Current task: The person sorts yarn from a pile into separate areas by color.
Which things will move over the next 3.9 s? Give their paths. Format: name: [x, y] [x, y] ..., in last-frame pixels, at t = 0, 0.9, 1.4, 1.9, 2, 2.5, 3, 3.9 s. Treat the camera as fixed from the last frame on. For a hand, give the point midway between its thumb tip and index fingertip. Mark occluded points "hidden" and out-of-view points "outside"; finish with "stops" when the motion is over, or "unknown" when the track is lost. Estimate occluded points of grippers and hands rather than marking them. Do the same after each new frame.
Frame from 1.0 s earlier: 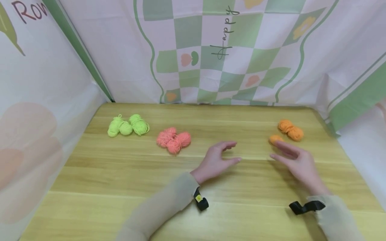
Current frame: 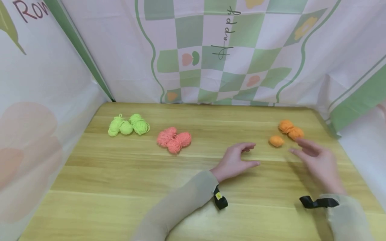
pair of orange yarn balls: [291, 131] [291, 131] [292, 130] [291, 130] [291, 130] [291, 130] [291, 130] [287, 124]
left hand: [266, 153] [274, 149] [284, 136] [287, 136] [288, 138] [290, 143] [288, 146] [286, 146]
right hand: [303, 144] [305, 132] [302, 130] [302, 132] [302, 132] [301, 132] [302, 132] [298, 125]

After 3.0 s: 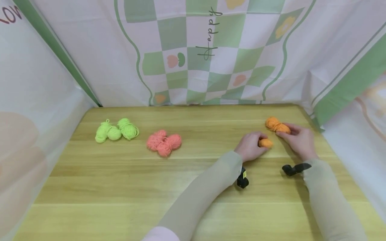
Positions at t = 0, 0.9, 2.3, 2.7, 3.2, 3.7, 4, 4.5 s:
pair of orange yarn balls: [277, 127] [274, 120] [266, 114] stops
small orange yarn ball: [265, 143] [263, 143] [263, 143] [262, 143] [252, 132] [251, 127] [251, 129] [257, 121]
left hand: [276, 142] [274, 142] [273, 143] [273, 142] [262, 130] [261, 126] [261, 130] [261, 126]
right hand: [288, 128] [284, 121] [277, 114] stops

